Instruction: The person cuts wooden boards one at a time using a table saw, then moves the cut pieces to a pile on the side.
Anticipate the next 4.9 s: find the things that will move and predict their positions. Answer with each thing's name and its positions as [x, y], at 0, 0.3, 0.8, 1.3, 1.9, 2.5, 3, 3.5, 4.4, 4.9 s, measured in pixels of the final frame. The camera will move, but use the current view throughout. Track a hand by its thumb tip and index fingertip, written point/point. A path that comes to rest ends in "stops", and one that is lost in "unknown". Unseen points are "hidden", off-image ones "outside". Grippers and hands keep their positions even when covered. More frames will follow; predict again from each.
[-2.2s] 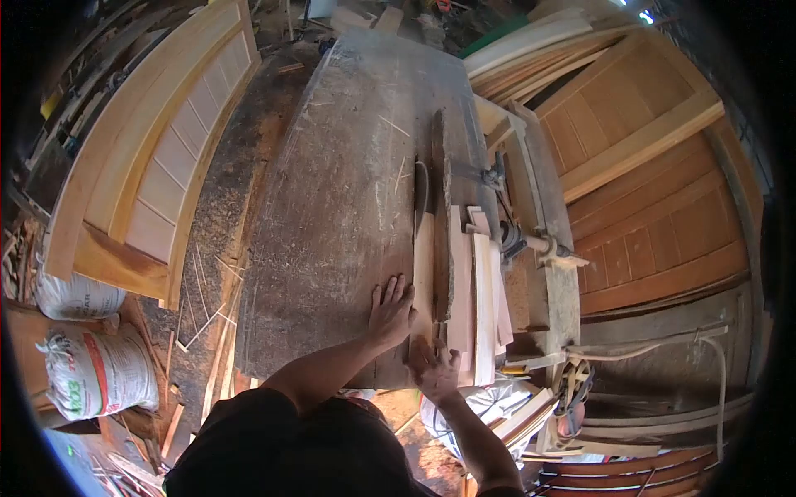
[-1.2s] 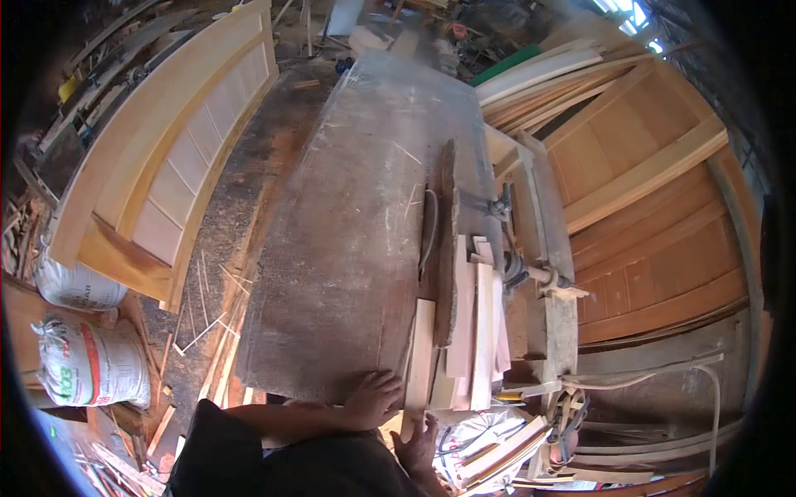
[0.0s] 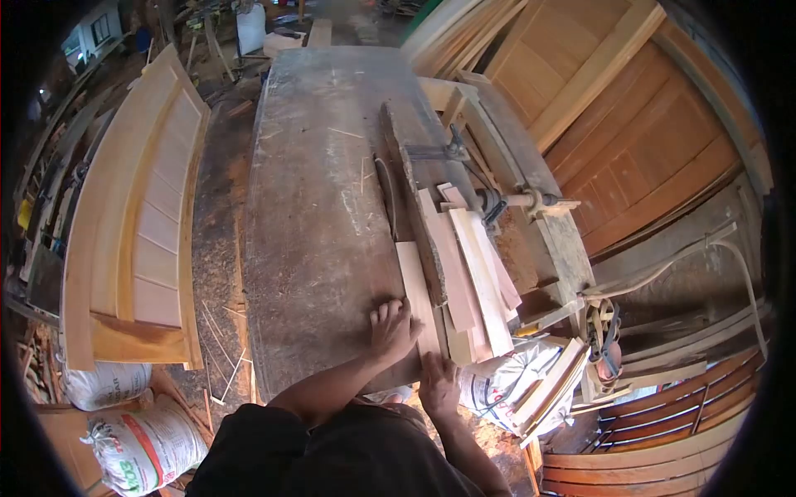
pale wooden board: [417, 301] [416, 292] [410, 262] [407, 249] [407, 247] [443, 307] [475, 283] stops
pale wooden board: hidden hidden hidden hidden hidden hidden [570, 388] [576, 379] [422, 297] [410, 256]
thin wood offcut strip: hidden hidden hidden hidden [389, 227] [419, 311] hidden hidden hidden hidden
left hand: [419, 324]/[406, 301] [421, 315]/[406, 293] [414, 306]/[406, 289] [411, 290]/[404, 275] [410, 294]/[407, 283] [411, 371]/[420, 348] [234, 368]/[222, 354] [311, 342]/[301, 327] [420, 318]/[406, 292] [414, 309]/[402, 286]
right hand: [427, 369]/[426, 355] [429, 359]/[427, 347] [418, 335]/[420, 318] [425, 330]/[421, 311] [417, 329]/[419, 311] [470, 398]/[487, 369] [539, 392]/[550, 396] [527, 413]/[529, 418] [429, 374]/[437, 356] [415, 326]/[420, 312]

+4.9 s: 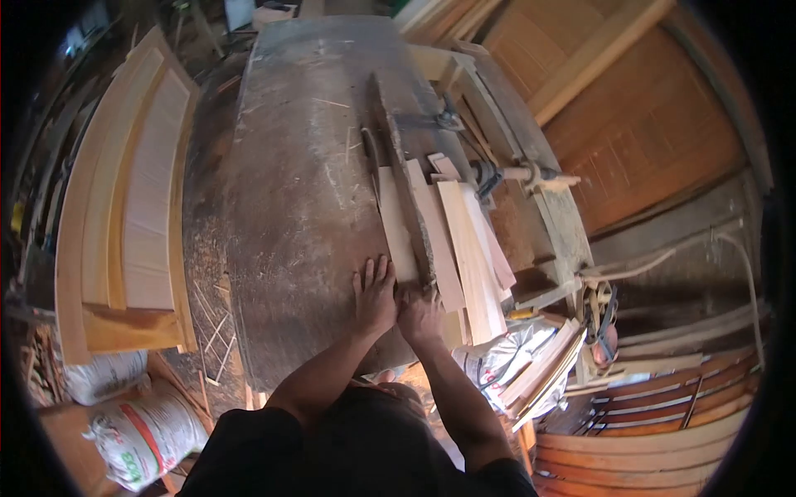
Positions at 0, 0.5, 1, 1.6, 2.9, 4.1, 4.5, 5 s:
pale wooden board: [397, 231] [392, 216] [412, 302] [392, 321] [407, 280] [394, 221] [392, 215] [408, 298]
left hand: [401, 288]/[388, 263] [398, 265]/[384, 243] [415, 360]/[407, 335] [391, 338]/[406, 316] [408, 301]/[393, 276] [397, 262]/[386, 242] [395, 253]/[384, 233] [404, 356]/[407, 339]
right hand: [402, 307]/[408, 291] [401, 301]/[402, 277] [417, 385]/[430, 365] [440, 381]/[452, 364] [415, 364]/[425, 339] [403, 298]/[410, 281] [402, 288]/[413, 273] [422, 385]/[440, 364]

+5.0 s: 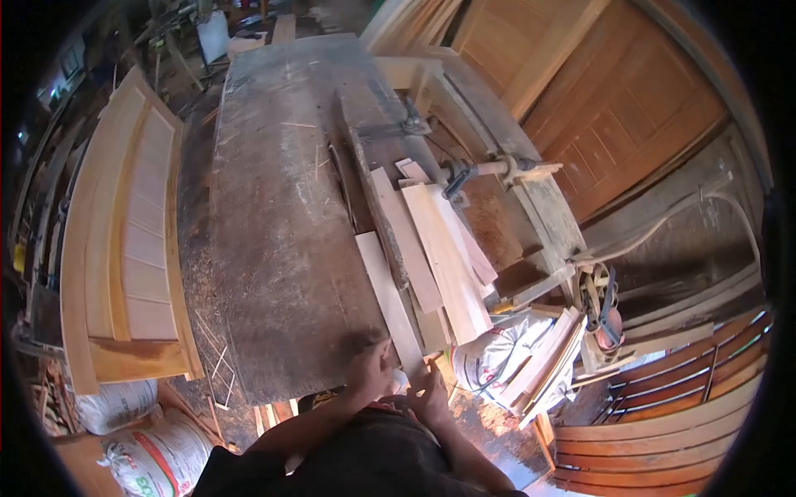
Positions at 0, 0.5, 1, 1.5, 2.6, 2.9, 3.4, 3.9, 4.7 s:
pale wooden board: [389, 304] [423, 252] [418, 243] stops
pale wooden board: hidden hidden [560, 365] [559, 359] [374, 260] [367, 242] [359, 229] [357, 224] [410, 305]
left hand: [386, 361]/[388, 344] [212, 336]/[188, 324] [438, 370]/[443, 337] [428, 351]/[424, 324] [375, 287]/[360, 264] [376, 297]/[363, 272] [367, 277]/[355, 256] [369, 299]/[364, 276] [398, 330]/[401, 302]
right hand: [409, 389]/[425, 366] [456, 350]/[481, 324] [533, 401]/[540, 409] [515, 411]/[532, 407] [389, 331]/[390, 323] [382, 319]/[383, 301] [381, 312]/[378, 288] [376, 309]/[378, 292] [428, 380]/[465, 359]

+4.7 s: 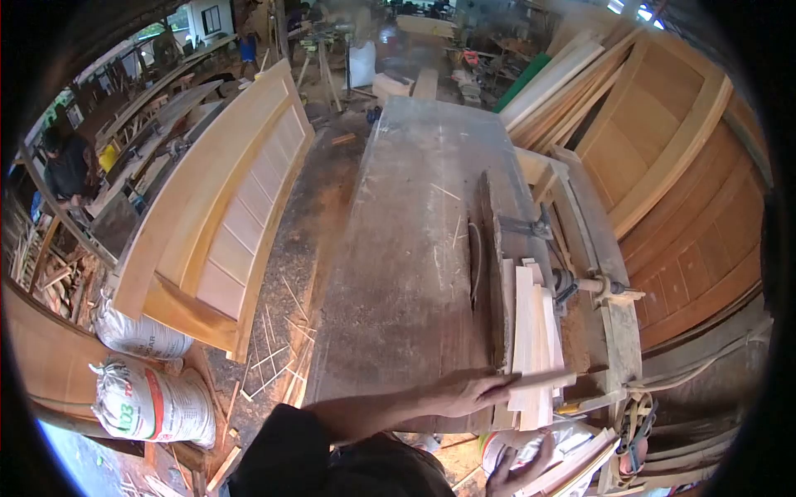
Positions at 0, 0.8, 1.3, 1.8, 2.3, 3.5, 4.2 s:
pale wooden board: [520, 384] [471, 376] [478, 355] [480, 318] [481, 305] [539, 357] [539, 354]
left hand: [506, 401]/[511, 380] [472, 392]/[462, 359] [479, 380]/[472, 353] [476, 370]/[471, 345] [475, 344]/[470, 324] [278, 335]/[273, 328] [317, 353]/[313, 352]
right hand: [508, 446]/[544, 436] [463, 447]/[475, 434] [465, 426]/[480, 408] [474, 382]/[486, 367] [472, 377]/[485, 360] [566, 411]/[580, 402] [551, 495]/outside

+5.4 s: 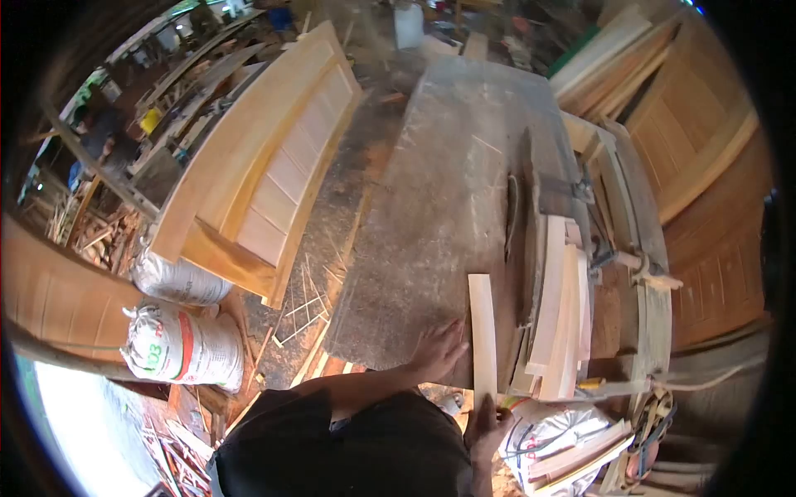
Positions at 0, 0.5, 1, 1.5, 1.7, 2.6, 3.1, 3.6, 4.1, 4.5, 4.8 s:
pale wooden board: [483, 338] [505, 320] [508, 316] [515, 300] [514, 286] [505, 340] [531, 350] [495, 327] [508, 307] [512, 283] [513, 285]
left hand: [465, 348]/[458, 323] [500, 346]/[496, 315] [501, 328]/[498, 301] [504, 312]/[498, 286] [498, 327]/[496, 302] [477, 390]/[484, 372] [502, 362]/[519, 337] [483, 343]/[482, 313] [505, 327]/[500, 298] stops
right hand: [473, 415]/[490, 397] [487, 385]/[497, 373] [480, 392]/[495, 370] [490, 384]/[499, 361] [491, 362]/[496, 337] [473, 407]/[498, 388] [506, 394]/[537, 380] [477, 395]/[488, 376] [493, 369]/[502, 354] [495, 339]/[505, 324] [486, 363]/[499, 339]

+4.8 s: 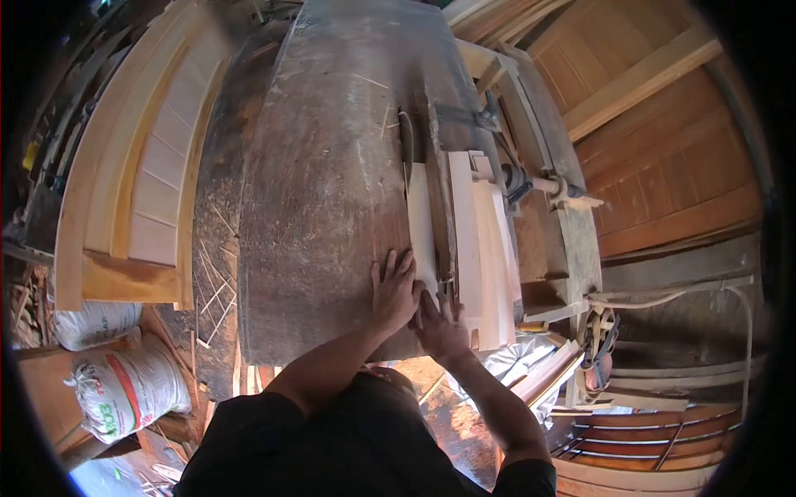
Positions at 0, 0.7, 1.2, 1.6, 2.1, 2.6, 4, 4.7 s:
pale wooden board: [422, 231] [419, 190] [420, 307] [470, 245] [481, 252] stops
pale wooden board: hidden hidden hidden hidden [557, 387] [557, 396] [424, 243] [418, 208]
thin wood offcut strip: hidden hidden [411, 297] [397, 305] hidden hidden hidden hidden
left hand: [419, 285]/[411, 260] [412, 247]/[408, 230] [416, 345]/[416, 329] [410, 344]/[405, 333] [183, 279]/[174, 275] [287, 271]/[287, 252] [421, 304]/[411, 271] [414, 266]/[405, 240]
right hand: [412, 328]/[420, 299] [416, 271]/[418, 245] [414, 383]/[440, 356] [480, 344]/[516, 316] [533, 407]/[534, 412] [522, 414]/[515, 412] [414, 331]/[424, 306] [414, 297]/[417, 269]

